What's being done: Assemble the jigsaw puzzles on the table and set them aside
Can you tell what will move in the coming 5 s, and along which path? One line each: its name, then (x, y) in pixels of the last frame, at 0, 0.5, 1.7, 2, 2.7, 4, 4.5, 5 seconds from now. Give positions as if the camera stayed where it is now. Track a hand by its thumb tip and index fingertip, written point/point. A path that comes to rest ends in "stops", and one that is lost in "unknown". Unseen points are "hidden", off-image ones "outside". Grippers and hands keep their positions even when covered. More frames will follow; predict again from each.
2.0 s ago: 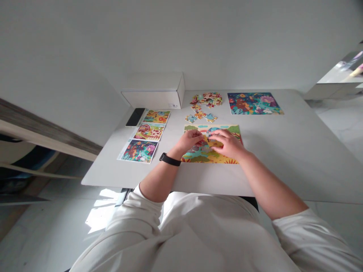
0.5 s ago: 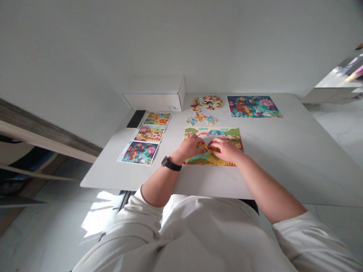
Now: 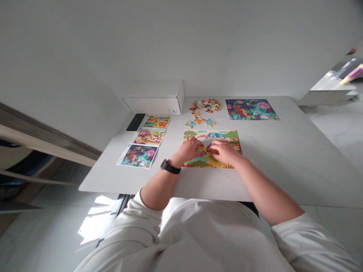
left hand: (203, 155)/(203, 148) (205, 153)/(207, 147) (207, 155)/(210, 150) (205, 152)/(208, 149) (184, 127)/(185, 123) (188, 127)/(190, 116) (198, 124)/(196, 119) (197, 125)/(198, 119)
right hand: (210, 154)/(207, 152) (219, 146)/(212, 144) (219, 146)/(215, 146) (218, 146)/(214, 146) (221, 144)/(217, 144) (236, 132)/(232, 133) stops

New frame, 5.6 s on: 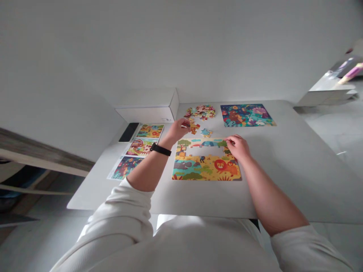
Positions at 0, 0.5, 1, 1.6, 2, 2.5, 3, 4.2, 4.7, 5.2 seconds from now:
orange and yellow puzzle piece: (193, 128) (191, 142) (192, 142) (191, 145) (191, 147) (190, 149) (185, 150) (186, 153) (190, 152) (190, 153)
left hand: (190, 130)/(188, 126) (190, 145)/(184, 142) (190, 145)/(185, 143) (189, 145)/(186, 143) (186, 146)/(185, 144) (186, 148)/(186, 147) (181, 148)/(183, 145) (182, 149)/(184, 146) (189, 153)/(192, 150) (187, 153)/(192, 151)
right hand: (228, 141)/(224, 141) (202, 143)/(199, 132) (200, 147)/(198, 135) (198, 150)/(194, 144) (198, 151)/(194, 145) (198, 153)/(193, 148) (197, 154)/(193, 151) (195, 156)/(191, 154) stops

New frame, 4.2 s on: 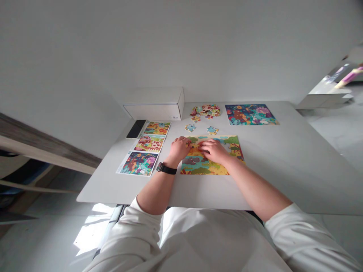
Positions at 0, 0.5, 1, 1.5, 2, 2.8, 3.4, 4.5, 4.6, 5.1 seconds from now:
light blue puzzle piece: (191, 128) (191, 128) (191, 128) (191, 128) (191, 128) (191, 128) (191, 128) (204, 120) (208, 122) (212, 126)
left hand: (189, 146)/(191, 143) (196, 150)/(198, 147) (194, 150)/(199, 147) (195, 149)/(199, 147) (202, 158)/(201, 146) (197, 149)/(199, 142) (185, 137)/(184, 131) (203, 125)/(198, 115) (207, 127)/(202, 117) (211, 131)/(208, 120)
right hand: (202, 152)/(198, 151) (202, 153)/(197, 151) (203, 152)/(200, 152) (223, 131)/(219, 127) (227, 154)/(225, 144) (229, 146)/(227, 141) (231, 141)/(228, 138) (234, 138)/(230, 134) (234, 135)/(230, 131) (215, 127)/(216, 126)

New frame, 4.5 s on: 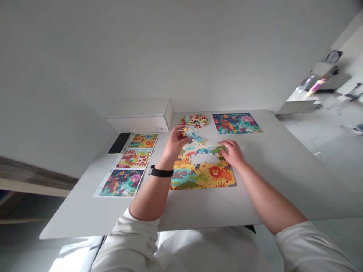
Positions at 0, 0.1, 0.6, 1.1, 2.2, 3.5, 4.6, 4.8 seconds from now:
light blue puzzle piece: (191, 133) (195, 135) (200, 138) (200, 142) (203, 143) (203, 143) (205, 143) (207, 143)
left hand: (190, 138)/(185, 127) (194, 140)/(189, 129) (199, 143)/(195, 132) (199, 144)/(197, 139) (201, 143)/(199, 142) (202, 152)/(202, 149) (203, 150)/(200, 150) (199, 149)/(198, 148)
right hand: (222, 148)/(218, 145) (222, 145)/(218, 141) (203, 140)/(203, 138) (202, 146)/(202, 145) (204, 145)/(205, 143) (208, 150)/(208, 148) (209, 145)/(211, 143) (211, 146)/(212, 144)

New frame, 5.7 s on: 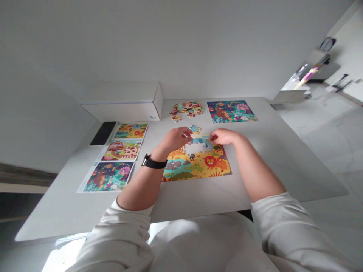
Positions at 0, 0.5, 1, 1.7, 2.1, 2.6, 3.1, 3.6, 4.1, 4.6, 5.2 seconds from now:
left hand: (191, 139)/(192, 136) (203, 151)/(208, 150) (205, 159)/(208, 156) (205, 159)/(209, 152) (207, 161)/(210, 155) (207, 162)/(211, 154) (207, 162)/(210, 154) (176, 130)/(177, 126) (177, 129)/(178, 126) (178, 125)/(180, 121) (196, 135)/(193, 135)
right hand: (213, 145)/(210, 144) (212, 145)/(208, 143) (213, 146)/(211, 144) (214, 145)/(211, 142) (213, 143)/(212, 142) (212, 144)/(211, 143) (212, 145)/(211, 143) (208, 132)/(208, 132) (198, 134)/(200, 129) (200, 127)/(202, 121) (199, 131)/(199, 127)

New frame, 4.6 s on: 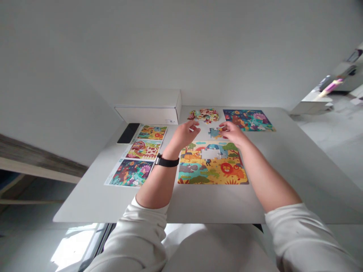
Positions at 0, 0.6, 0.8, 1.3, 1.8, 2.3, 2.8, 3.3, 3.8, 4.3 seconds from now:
blue and yellow puzzle piece: (215, 132) (217, 139) (216, 136) (214, 140) (216, 146) (215, 149) (214, 149) (216, 150) stops
left hand: (198, 130)/(199, 127) (214, 141)/(211, 140) (216, 142)/(210, 139) (213, 137)/(208, 135) (214, 144)/(212, 142) (202, 139)/(202, 138) (198, 140)/(200, 136) (205, 156)/(215, 154) (204, 161)/(213, 162) (209, 163)/(213, 163)
right hand: (217, 133)/(219, 128) (218, 137)/(217, 133) (218, 135)/(219, 132) (216, 138)/(217, 137) (216, 145)/(217, 144) (218, 150)/(218, 149) (216, 151)/(217, 151) (216, 151)/(216, 151) (219, 150)/(217, 149) (218, 155)/(217, 152)

